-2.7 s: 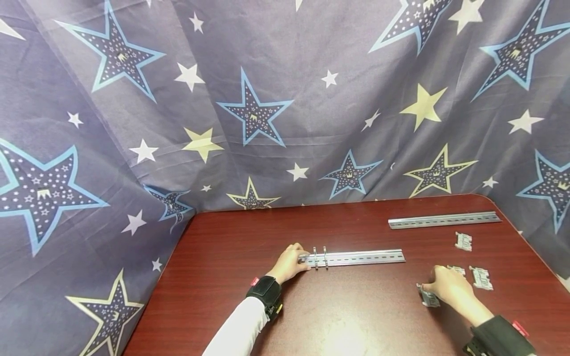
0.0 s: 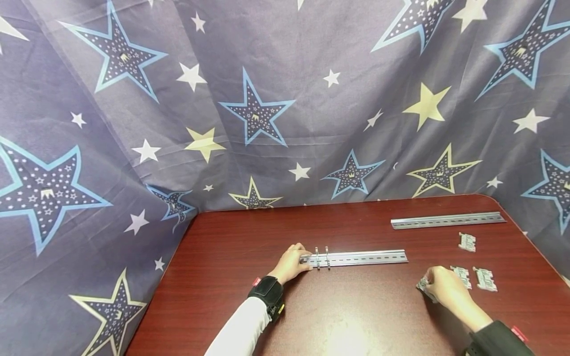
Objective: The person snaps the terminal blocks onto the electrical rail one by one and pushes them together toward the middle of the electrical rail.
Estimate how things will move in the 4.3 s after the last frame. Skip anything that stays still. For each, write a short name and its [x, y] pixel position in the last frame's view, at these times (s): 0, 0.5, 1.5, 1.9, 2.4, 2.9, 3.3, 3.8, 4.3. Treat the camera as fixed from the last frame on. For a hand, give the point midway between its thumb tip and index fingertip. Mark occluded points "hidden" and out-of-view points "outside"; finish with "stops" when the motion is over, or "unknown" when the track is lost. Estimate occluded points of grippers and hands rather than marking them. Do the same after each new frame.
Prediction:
grey terminal block: [427, 289] [416, 283] [380, 263] [366, 260] [351, 260] [345, 259] [342, 258] stops
right hand: [415, 284] [405, 277] [369, 257] [356, 255] [343, 254] [336, 254] [334, 253] stops

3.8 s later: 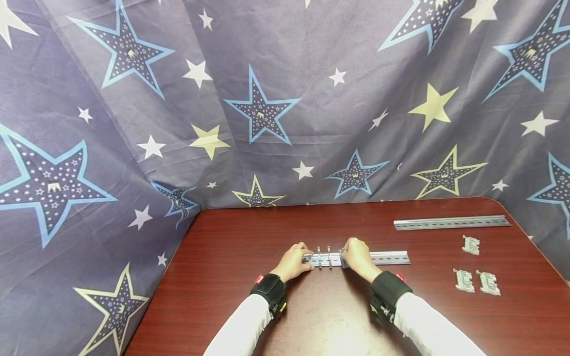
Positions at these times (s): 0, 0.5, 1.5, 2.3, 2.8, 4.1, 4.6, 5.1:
right hand: [335, 253] [334, 251] [330, 244] [330, 245] [329, 246] [363, 246] [371, 253] [374, 257]

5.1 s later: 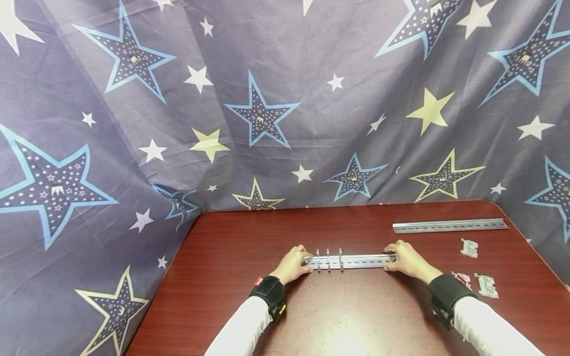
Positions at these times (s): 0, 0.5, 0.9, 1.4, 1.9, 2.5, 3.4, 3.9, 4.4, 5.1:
grey terminal block: [341, 259] [341, 259] [341, 259] [341, 259] [341, 259] [341, 259] [349, 259] stops
left hand: [302, 263] [302, 261] [305, 251] [325, 250] [331, 254] [332, 256] [339, 256] [344, 256] [344, 256] [329, 249]

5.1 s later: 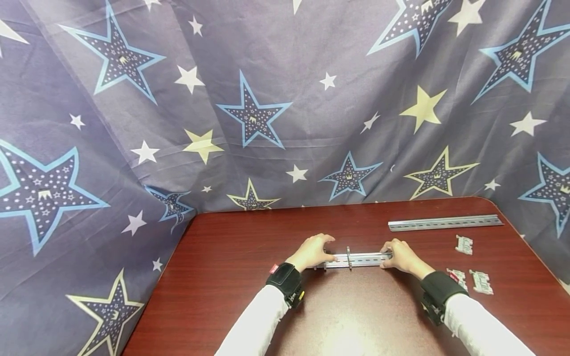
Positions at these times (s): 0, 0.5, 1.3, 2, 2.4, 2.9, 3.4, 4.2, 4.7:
grey terminal block: hidden [325, 260] [325, 260] [333, 259] [338, 259] [343, 258] stops
left hand: [325, 248] [318, 252] [315, 256] [322, 256] [328, 256] [332, 256] [336, 256] [331, 248] [317, 249]

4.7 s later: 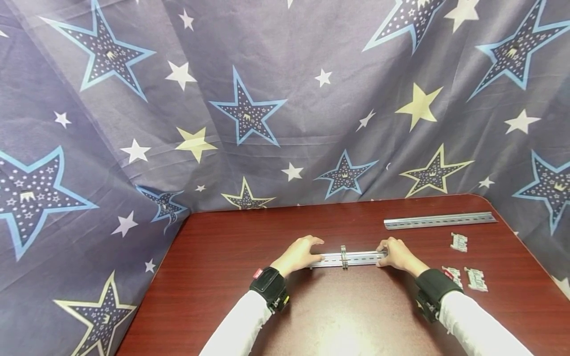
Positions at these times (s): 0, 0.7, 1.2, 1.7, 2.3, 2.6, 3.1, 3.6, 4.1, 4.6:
grey terminal block: [310, 259] [310, 259] [311, 260] [311, 260] [317, 260] [325, 259] [333, 258] [339, 258] stops
left hand: [313, 249] [303, 253] [300, 255] [301, 257] [308, 257] [315, 257] [323, 256] [329, 255] stops

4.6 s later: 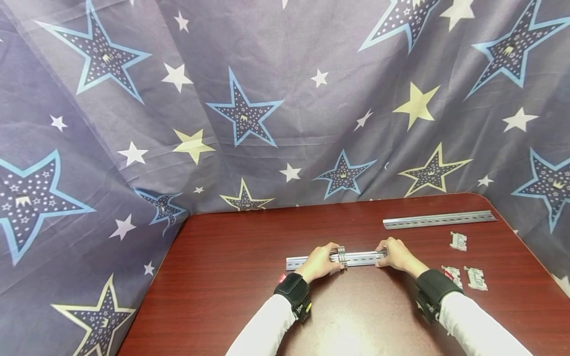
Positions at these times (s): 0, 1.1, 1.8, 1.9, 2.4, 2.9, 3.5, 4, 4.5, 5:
slotted silver metal rail: [342, 259] [342, 259] [342, 261] [342, 261] [341, 258] [337, 251] [333, 240] [332, 234] stops
grey terminal block: [345, 257] [345, 257] [344, 259] [344, 259] [344, 256] [340, 248] [336, 237] [335, 232] stops
grey terminal block: [342, 257] [342, 257] [342, 259] [342, 259] [341, 256] [337, 248] [333, 237] [332, 232] stops
grey terminal block: [339, 258] [339, 258] [339, 259] [339, 259] [338, 256] [334, 248] [331, 237] [329, 232] stops
left hand: [330, 256] [300, 262] [291, 264] [292, 263] [290, 262] [288, 254] [286, 243] [286, 236] stops
right hand: [365, 258] [365, 258] [366, 257] [366, 257] [364, 257] [359, 250] [355, 237] [353, 232] stops

